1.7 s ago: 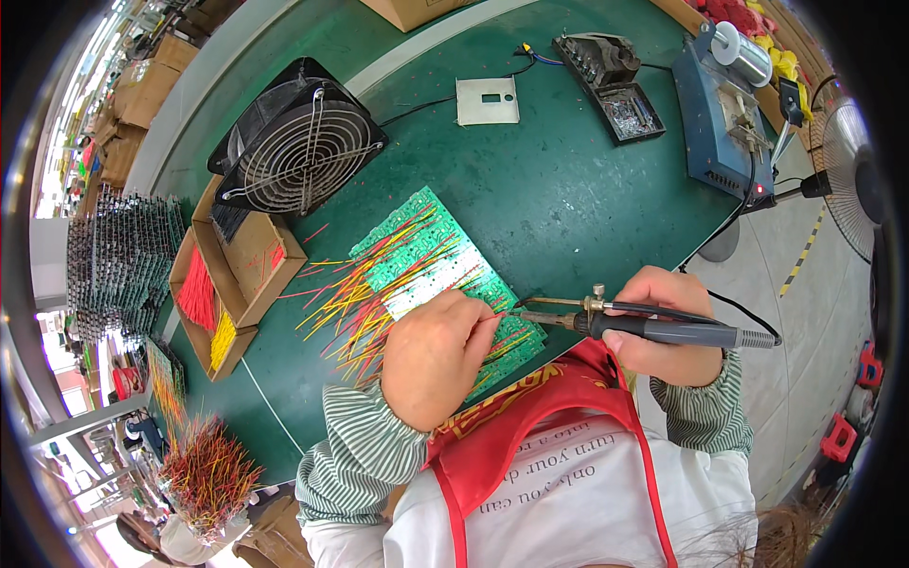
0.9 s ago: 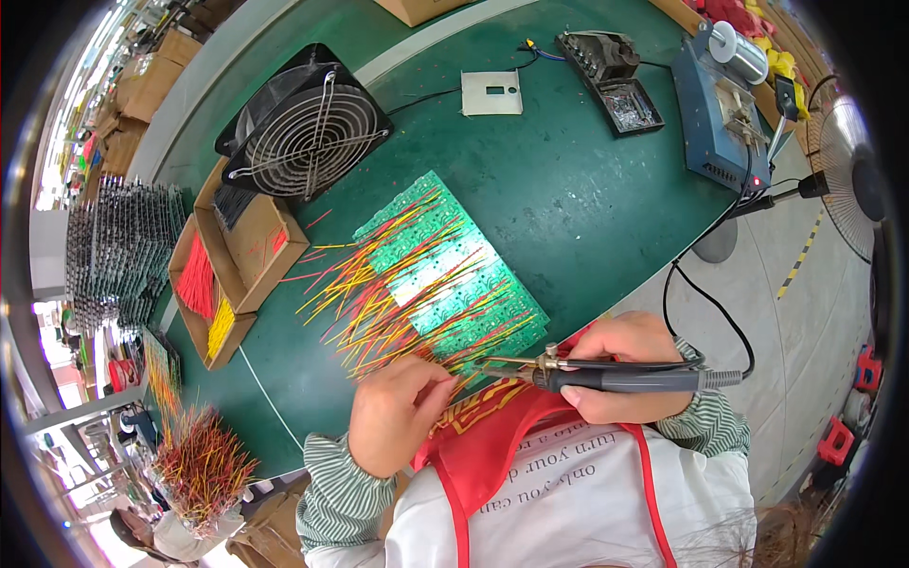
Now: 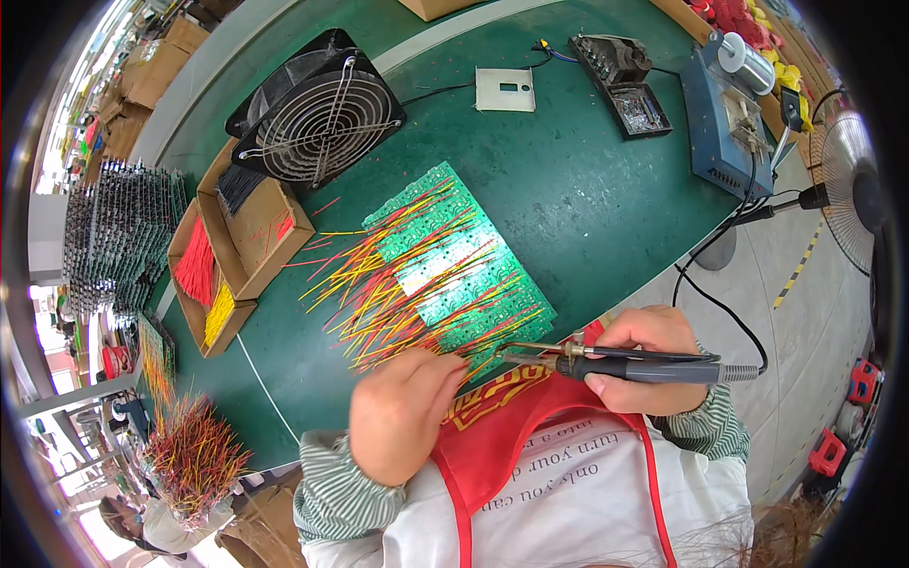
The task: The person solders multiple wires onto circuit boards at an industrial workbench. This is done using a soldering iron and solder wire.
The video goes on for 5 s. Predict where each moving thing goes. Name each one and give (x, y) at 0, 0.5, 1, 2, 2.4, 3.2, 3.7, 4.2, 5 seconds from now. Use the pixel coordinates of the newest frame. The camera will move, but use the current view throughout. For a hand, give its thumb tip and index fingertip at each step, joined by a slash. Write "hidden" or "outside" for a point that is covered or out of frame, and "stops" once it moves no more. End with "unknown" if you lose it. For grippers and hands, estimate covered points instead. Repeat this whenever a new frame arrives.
grey soldering iron with solder feed tube: (622, 368) (618, 363) (646, 356) (673, 344) (666, 341) (664, 283) (659, 260) (656, 250) (650, 236)
green circuit board panel with red and yellow wires: (457, 268) (457, 268) (457, 268) (457, 268) (457, 268) (451, 274) (149, 379) (159, 491) (164, 486)
left hand: (454, 373)/(449, 365) (477, 364)/(469, 359) (481, 355)/(477, 350) (517, 338)/(512, 333) (521, 334)/(515, 331) (392, 237)/(372, 206) (135, 431)/(121, 424) (174, 521)/(185, 520) (155, 478)/(146, 477)
right hand: (590, 379)/(604, 360) (589, 373)/(600, 356) (617, 367)/(628, 347) (643, 354)/(655, 332) (639, 351)/(650, 329) (636, 286)/(645, 270) (635, 259)/(643, 244) unknown

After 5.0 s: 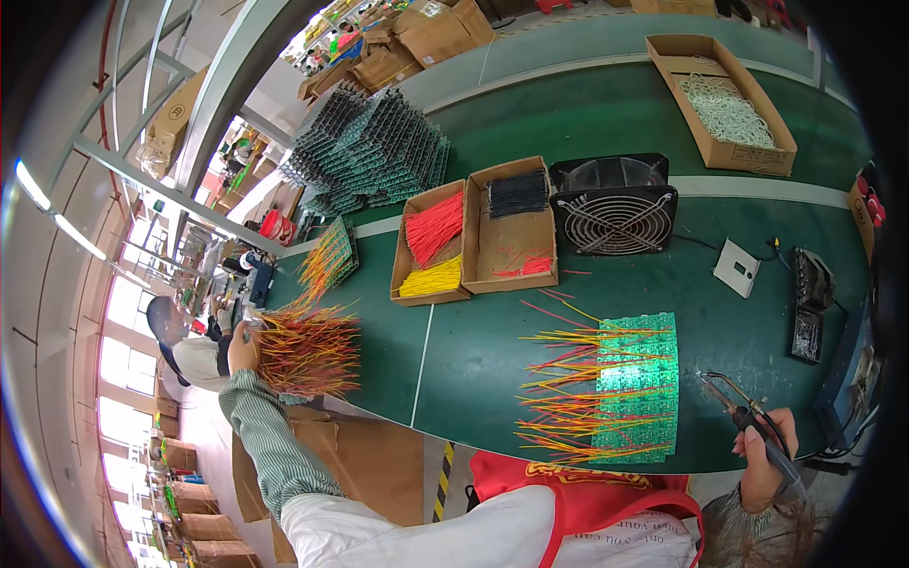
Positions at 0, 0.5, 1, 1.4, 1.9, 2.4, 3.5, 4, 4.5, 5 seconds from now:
grey soldering iron with solder feed tube: (761, 436) (760, 422) (753, 415) (749, 402) (751, 414) (744, 421) (726, 400) (707, 389) (695, 380) (700, 381)
bunch of short black wires: hidden hidden hidden hidden (523, 207) (491, 203) (581, 335) stops
left hand: (249, 331)/(239, 323) (249, 322)/(236, 300) (514, 218)/(513, 210) (516, 222)/(515, 213) (513, 219)/(512, 211) (497, 227)/(491, 229) (590, 346)/(584, 335) stops
right hand: (753, 429)/(760, 421) (752, 419)/(761, 410) (740, 411)/(750, 405) (735, 399)/(746, 392) (734, 407)/(745, 401) (726, 413)/(738, 407) (698, 389)/(710, 380) (678, 381)/(691, 374) (665, 371)/(677, 367) (671, 372)/(683, 367)

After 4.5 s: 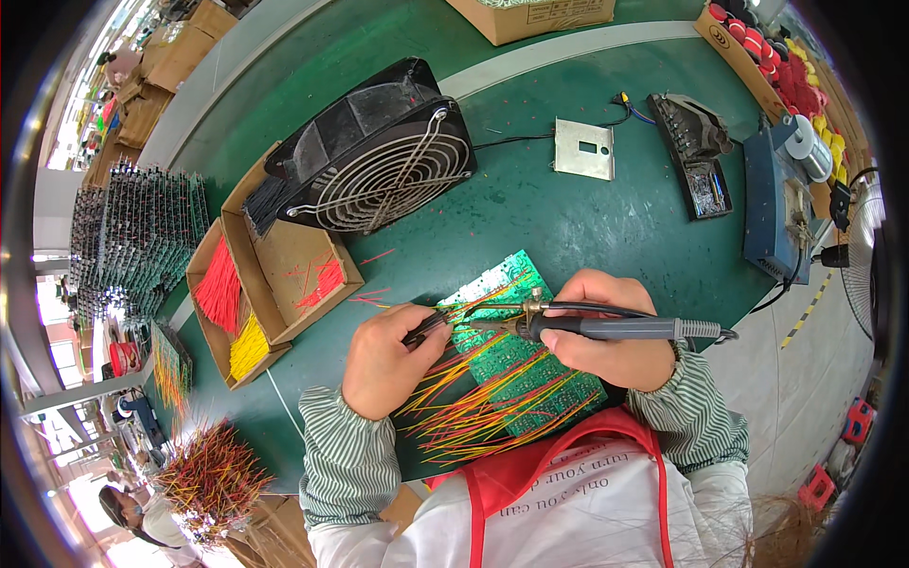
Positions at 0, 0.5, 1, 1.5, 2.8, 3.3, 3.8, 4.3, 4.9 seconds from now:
grey soldering iron with solder feed tube: (594, 328) (601, 329) (601, 330) (630, 321) (646, 314) (640, 310) (657, 309) (663, 303) (669, 305)
bunch of short black wires: (425, 329) (424, 328) (424, 327) (374, 327) (471, 307) (470, 300) (448, 301) (496, 283) (498, 283)
left hand: (442, 332)/(435, 322) (443, 331)/(435, 321) (444, 331)/(436, 322) (403, 316)/(393, 309) (480, 312)/(469, 303) (484, 305)/(473, 293) (451, 302)/(442, 292) (504, 289)/(492, 278) (509, 290)/(498, 281)
right hand: (548, 337)/(562, 320) (557, 338)/(570, 320) (556, 340)/(569, 320) (587, 330)/(596, 314) (608, 319)/(617, 305) (600, 315)/(609, 301) (620, 316)/(631, 300) (629, 306)/(636, 292) (638, 310)/(647, 295)

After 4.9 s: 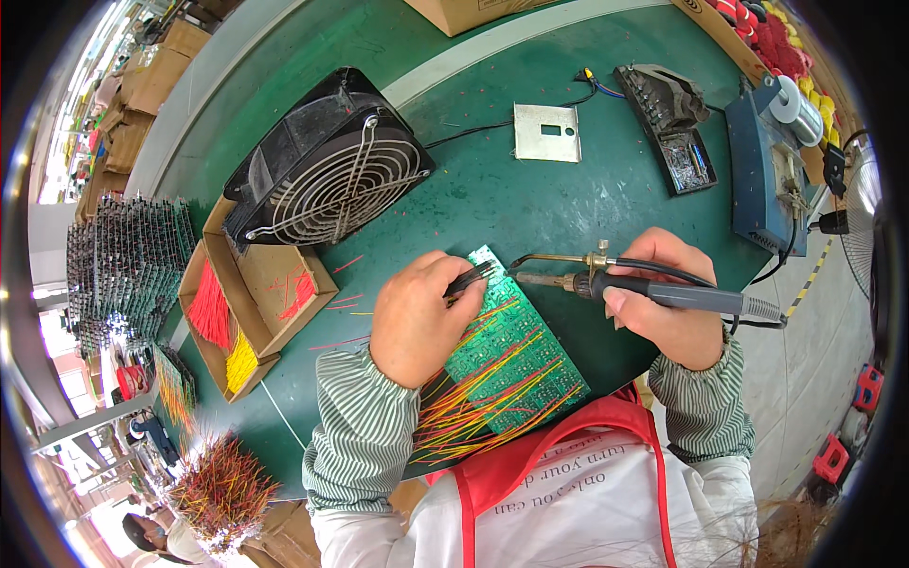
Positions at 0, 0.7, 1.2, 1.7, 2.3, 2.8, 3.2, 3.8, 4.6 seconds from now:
grey soldering iron with solder feed tube: (646, 291) (597, 368) (582, 360) (611, 356) (610, 347) (634, 345) (636, 338) (647, 334) (660, 328)
bunch of short black wires: (466, 280) (421, 366) (422, 363) (362, 348) (450, 345) (377, 351) (467, 332) (466, 330) (441, 324)
left hand: (478, 286)/(467, 278) (438, 365)/(429, 358) (438, 364)/(427, 356) (384, 352)/(373, 342) (459, 348)/(448, 340) (402, 335)/(392, 326) (475, 336)/(465, 327) (476, 333)/(465, 325) (450, 320)/(439, 314)
right hand: (611, 300)/(621, 282) (557, 378)/(570, 355) (541, 371)/(556, 349) (572, 366)/(586, 347) (569, 358)/(582, 339) (594, 352)/(606, 333) (598, 343)/(609, 325) unknown

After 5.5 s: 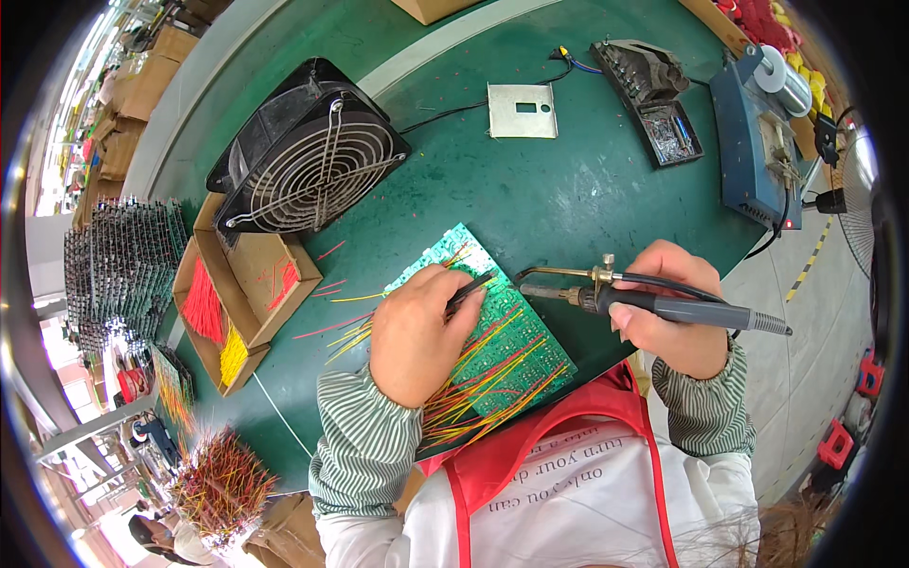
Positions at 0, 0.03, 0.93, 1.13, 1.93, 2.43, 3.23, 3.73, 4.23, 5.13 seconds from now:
grey soldering iron with solder feed tube: (653, 305) (654, 306) (610, 375) (595, 375) (604, 372) (619, 360) (635, 355) (636, 343) (652, 342) (666, 332)
bunch of short black wires: (466, 291) (465, 293) (421, 374) (419, 374) (417, 376) (449, 358) (370, 359) (468, 342) (478, 335) (496, 322)
left hand: (475, 299)/(463, 291) (473, 300)/(461, 292) (439, 372)/(426, 366) (439, 372)/(429, 367) (425, 373)/(413, 370) (461, 360)/(449, 354) (394, 343)/(382, 337) (482, 344)/(470, 337) (436, 329)/(427, 327) (505, 327)/(491, 321)
right hand: (617, 311)/(627, 291) (618, 313)/(629, 294) (572, 384)/(587, 362) (555, 387)/(568, 361) (565, 383)/(580, 357) (578, 369)/(591, 350) (596, 363)/(610, 345) (599, 350)/(610, 332) (615, 349)/(626, 329) (633, 339)/(642, 319)

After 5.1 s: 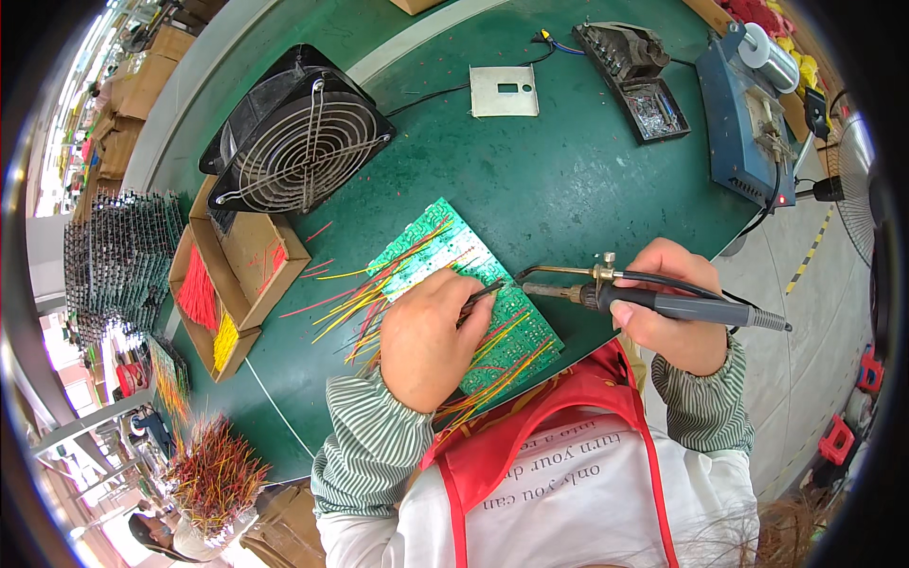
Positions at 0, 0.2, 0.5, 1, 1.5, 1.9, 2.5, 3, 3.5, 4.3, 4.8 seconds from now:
grey soldering iron with solder feed tube: (653, 302) (661, 309) (660, 336) (650, 359) (599, 370) (595, 367) (589, 367) (619, 364) (620, 357) (649, 350) (644, 347)
bunch of short black wires: (479, 298) (475, 300) (388, 367) (442, 369) (425, 377) (432, 379) (431, 380) (394, 383) (452, 364) (473, 356) (474, 351)
left hand: (488, 302)/(474, 296) (481, 306)/(470, 299) (402, 344)/(395, 340) (444, 371)/(441, 366) (445, 376)/(434, 372) (448, 376)/(437, 369) (447, 376)/(437, 370) (406, 369)/(398, 369) (467, 363)/(457, 355) (481, 355)/(473, 351) (487, 351)/(476, 346)
right hand: (618, 310)/(628, 290) (627, 316)/(637, 296) (626, 340)/(639, 320) (614, 365)/(628, 346) (563, 381)/(577, 358) (560, 380)/(574, 358) (554, 382)/(566, 358) (579, 376)/(595, 356) (581, 369)/(596, 349) (612, 357)/(624, 338) (605, 354)/(620, 338)

